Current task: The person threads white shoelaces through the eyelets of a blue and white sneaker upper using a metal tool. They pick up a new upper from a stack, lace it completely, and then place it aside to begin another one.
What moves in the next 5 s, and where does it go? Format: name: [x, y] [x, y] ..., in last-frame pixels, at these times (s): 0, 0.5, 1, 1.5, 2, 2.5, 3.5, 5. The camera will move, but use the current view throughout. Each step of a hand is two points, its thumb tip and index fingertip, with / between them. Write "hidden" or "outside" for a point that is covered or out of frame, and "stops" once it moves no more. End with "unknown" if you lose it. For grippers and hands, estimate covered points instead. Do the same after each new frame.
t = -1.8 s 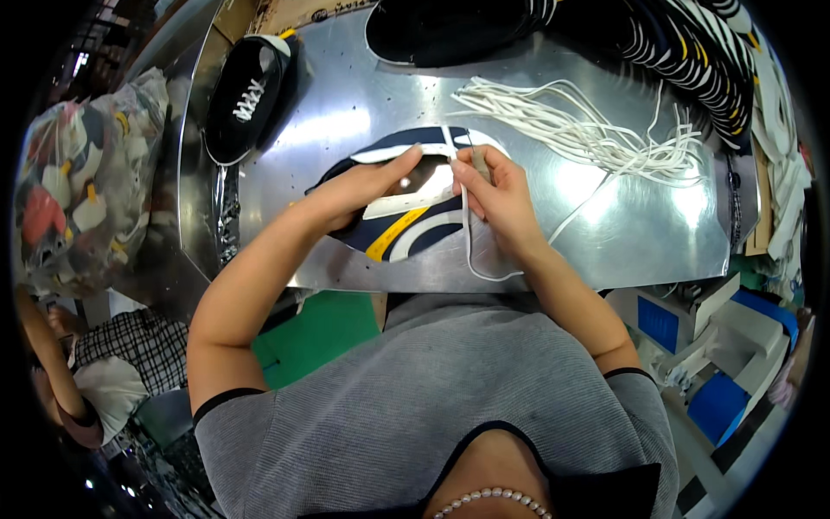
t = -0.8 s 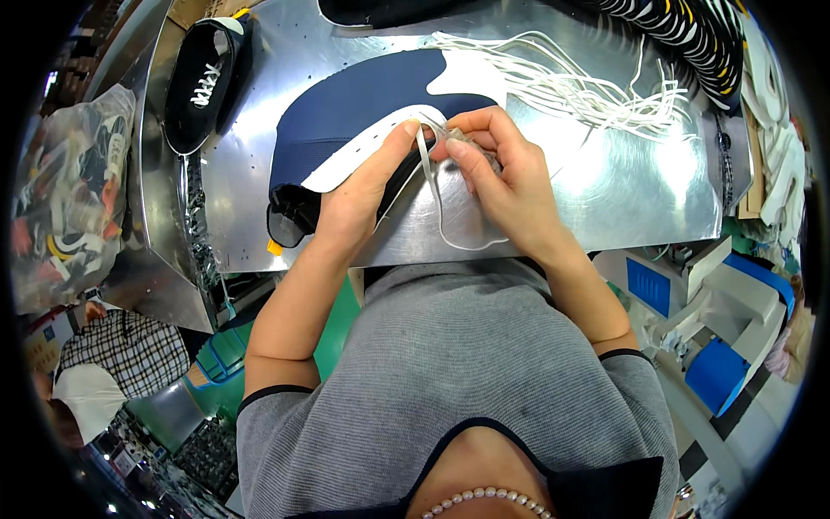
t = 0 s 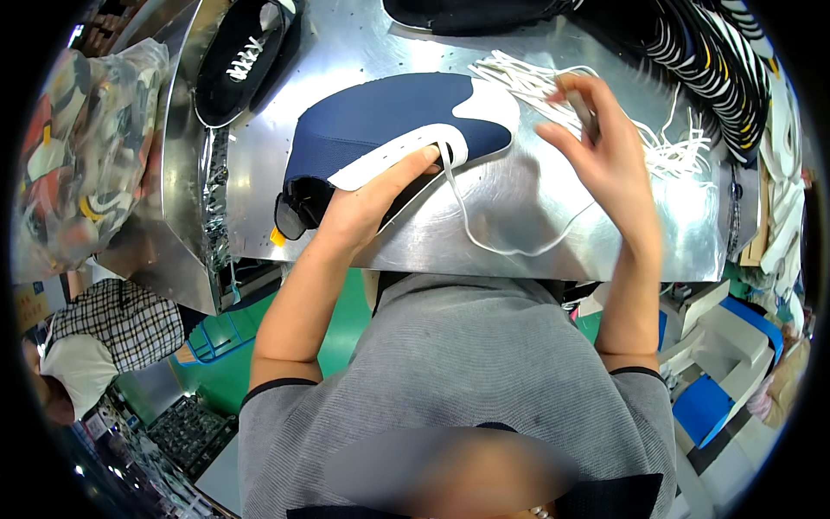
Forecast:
navy and white sneaker upper with yellow stripe: [389, 143] [397, 127] [360, 23] [448, 123] [438, 119] [420, 141] [454, 151] [412, 147]
white shoelace: [486, 247] [492, 224] [400, 128] [560, 202] [598, 157] [507, 179] [459, 108] [467, 219]
metal lacing hook tool: [584, 114] [530, 89] [479, 206] [622, 179] [667, 114] [542, 125] [498, 167] [545, 131]
left hand: [428, 147]/[435, 142] [428, 191]/[415, 140] [323, 93]/[312, 72] [431, 148]/[426, 131] [606, 224]/[619, 201] [408, 186]/[408, 147] [460, 143]/[439, 148] [429, 161]/[426, 162]
right hand: [548, 120]/[558, 88] [492, 92]/[501, 82] [469, 216]/[471, 208] [592, 175]/[584, 164] [639, 103]/[624, 100] [507, 132]/[500, 129] [496, 170]/[498, 167] [510, 132]/[520, 116]

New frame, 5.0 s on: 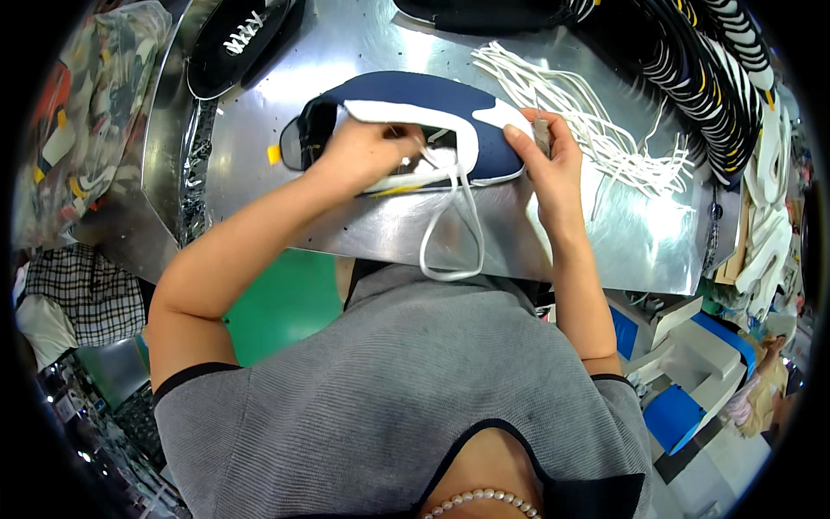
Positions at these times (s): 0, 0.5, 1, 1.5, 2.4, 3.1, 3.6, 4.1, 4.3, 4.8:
navy and white sneaker upper with yellow stripe: [412, 132] [463, 129] [507, 142] [468, 132] [455, 139] [462, 145] [442, 159] [453, 158] [459, 157] [467, 159]
white shoelace: [454, 214] [390, 123] [500, 162] [506, 164] [501, 188] [502, 191] [415, 121] [486, 159] [488, 157] [495, 163]
metal lacing hook tool: [541, 135] [565, 147] [598, 157] [539, 133] [532, 162] [512, 123] [511, 108] [538, 180] [492, 193] [496, 201]
left hand: [422, 151]/[418, 153] [279, 87]/[281, 80] [451, 125]/[452, 114] [438, 133]/[428, 121] [485, 145]/[476, 140] [486, 153]/[481, 140] [263, 167]/[250, 121] [462, 183]/[445, 169] [470, 187]/[447, 168] [473, 195]/[458, 162]
right hand: [507, 132]/[517, 118] [540, 136]/[540, 129] [577, 149]/[589, 136] [511, 133]/[512, 117] [519, 160]/[522, 156] [518, 129]/[516, 114] [501, 116]/[508, 108] [524, 181]/[531, 159] [498, 197]/[496, 193] [503, 203]/[503, 203]

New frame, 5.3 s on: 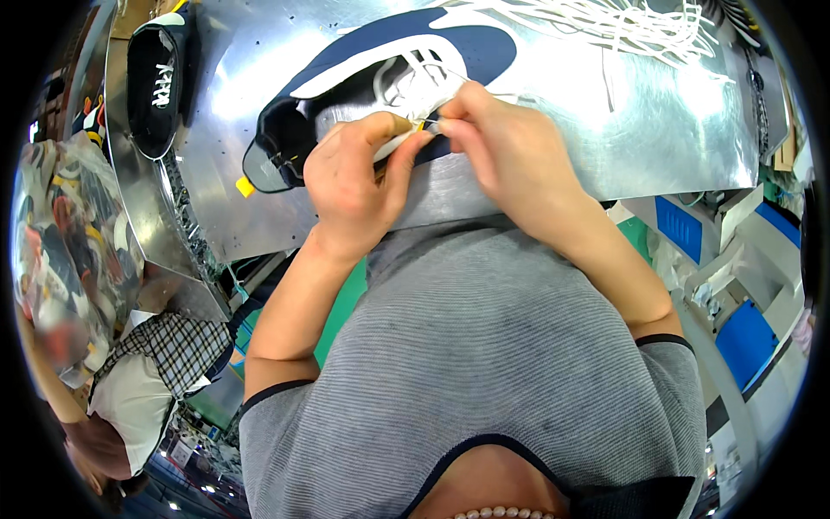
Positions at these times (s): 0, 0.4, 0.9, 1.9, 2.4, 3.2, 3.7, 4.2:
navy and white sneaker upper with yellow stripe: [383, 88] [378, 106] [384, 114] [352, 126] [338, 112] [364, 107] [289, 66] [332, 95]
white shoelace: [418, 78] [425, 116] [434, 152] [401, 122] [378, 129] [422, 78] [332, 80] [377, 67]
metal lacing hook tool: [438, 125] [478, 106] [441, 139] [392, 58] [360, 107] [534, 30] [464, 90] [432, 79]
left hand: [427, 141]/[401, 127] [427, 151]/[403, 145] [434, 168]/[411, 171] [371, 111]/[336, 86] [359, 123]/[333, 92] [388, 167]/[346, 118] [319, 94]/[300, 92] [357, 108]/[346, 86]
right hand: [443, 125]/[454, 125] [429, 129]/[420, 108] [446, 139]/[413, 120] [370, 84]/[366, 63] [371, 107]/[374, 97] [499, 44]/[497, 31] [418, 123]/[416, 105] [393, 103]/[390, 95]

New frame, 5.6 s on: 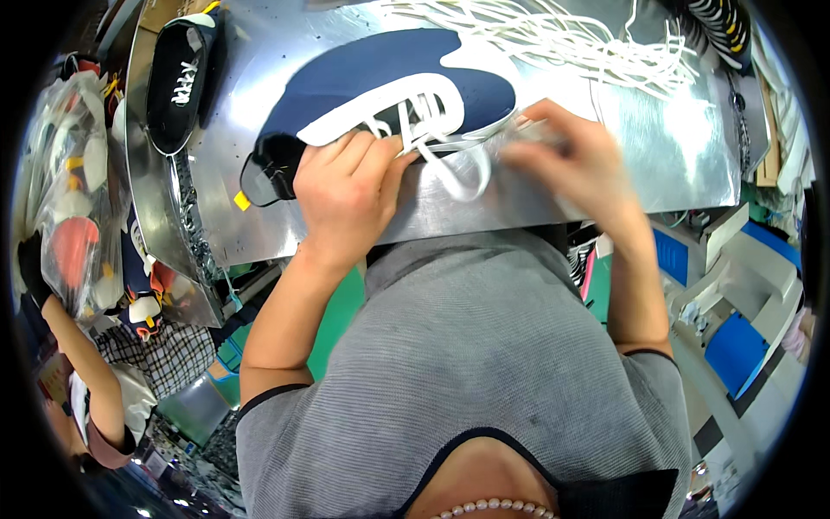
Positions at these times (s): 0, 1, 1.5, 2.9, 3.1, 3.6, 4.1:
navy and white sneaker upper with yellow stripe: [383, 106] [405, 125] [389, 133] [381, 127] [387, 138] [391, 136] [407, 115]
white shoelace: [438, 149] [477, 123] [414, 105] hidden [432, 144] [404, 128] [419, 126]
metal lacing hook tool: [534, 132] [497, 73] [469, 36] hidden hidden [450, 117] [462, 189]
left hand: [411, 156]/[398, 148] [438, 176]/[432, 163] [383, 111]/[380, 94] [407, 138]/[406, 113] [394, 140]/[381, 112] [394, 136]/[382, 91] [394, 81]/[381, 55]

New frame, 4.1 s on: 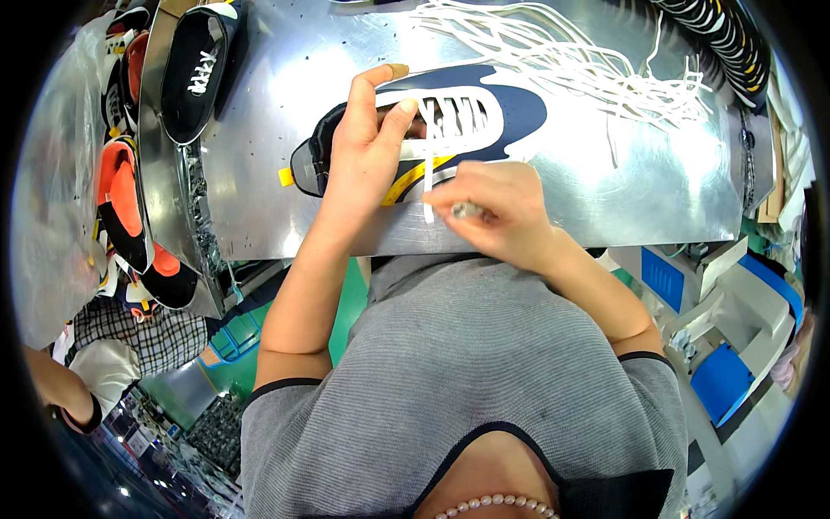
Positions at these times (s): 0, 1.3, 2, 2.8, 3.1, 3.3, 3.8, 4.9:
navy and white sneaker upper with yellow stripe: [421, 132] [409, 128] [412, 138] [416, 159] [238, 150] [157, 146] [214, 21] [211, 41]
white shoelace: [432, 145] [433, 122] [440, 129] [454, 146] [375, 94] [322, 65] [220, 24] [212, 39]
metal lacing hook tool: [467, 209] [468, 144] [457, 169] [476, 78] [534, 59] [526, 85] [450, 158] [426, 102]
navy and white sneaker upper with yellow stripe: hidden hidden hidden outside outside outside outside [342, 116]
white shoelace: hidden hidden hidden hidden [496, 102] [481, 116] [483, 133] [413, 136]
left hand: [412, 99]/[401, 70] [427, 162]/[403, 143] [416, 176]/[406, 156] [368, 221]/[361, 186] [164, 232]/[166, 139] [181, 82]/[183, 81] outside [341, 104]/[318, 96]
right hand: [443, 209]/[432, 201] [437, 142]/[442, 127] [463, 170]/[473, 173] [476, 89]/[466, 76] [511, 60]/[510, 54] [502, 85]/[505, 76] [443, 165]/[444, 157] [402, 104]/[402, 112]

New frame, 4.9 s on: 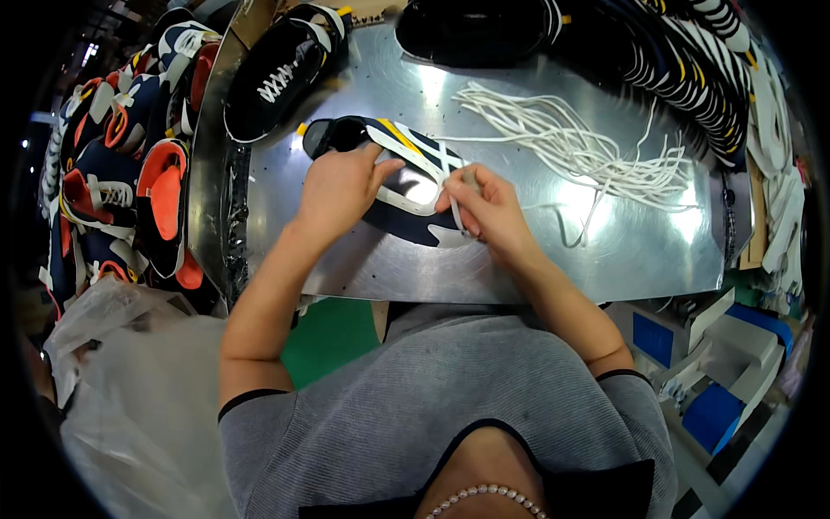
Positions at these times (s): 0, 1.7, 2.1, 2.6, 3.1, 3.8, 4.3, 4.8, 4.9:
metal lacing hook tool: [469, 182] hidden [526, 154] [509, 167] [507, 262] [497, 143] [517, 161] [490, 199] [486, 201]
navy and white sneaker upper with yellow stripe: [396, 182] [399, 207] [413, 188] [405, 180] [364, 88] [435, 198] [439, 186] stops
white shoelace: [456, 208] [463, 213] [469, 212] [468, 169] [398, 174] [471, 184] [477, 169] [470, 151] [470, 146]
left hand: [394, 172]/[373, 161] [452, 207]/[456, 189] [437, 199]/[438, 187] [423, 216]/[419, 199] [313, 136]/[294, 125] [449, 210]/[443, 187] [474, 180]/[440, 192] [475, 190]/[452, 192] [470, 206]/[461, 193]
right hand: [452, 180]/[449, 187] [467, 187]/[475, 179] [496, 165]/[512, 140] [471, 169]/[484, 153] [510, 272]/[509, 261] [463, 152]/[465, 145] [505, 163]/[510, 157] [495, 200]/[499, 203] [494, 203]/[499, 201]

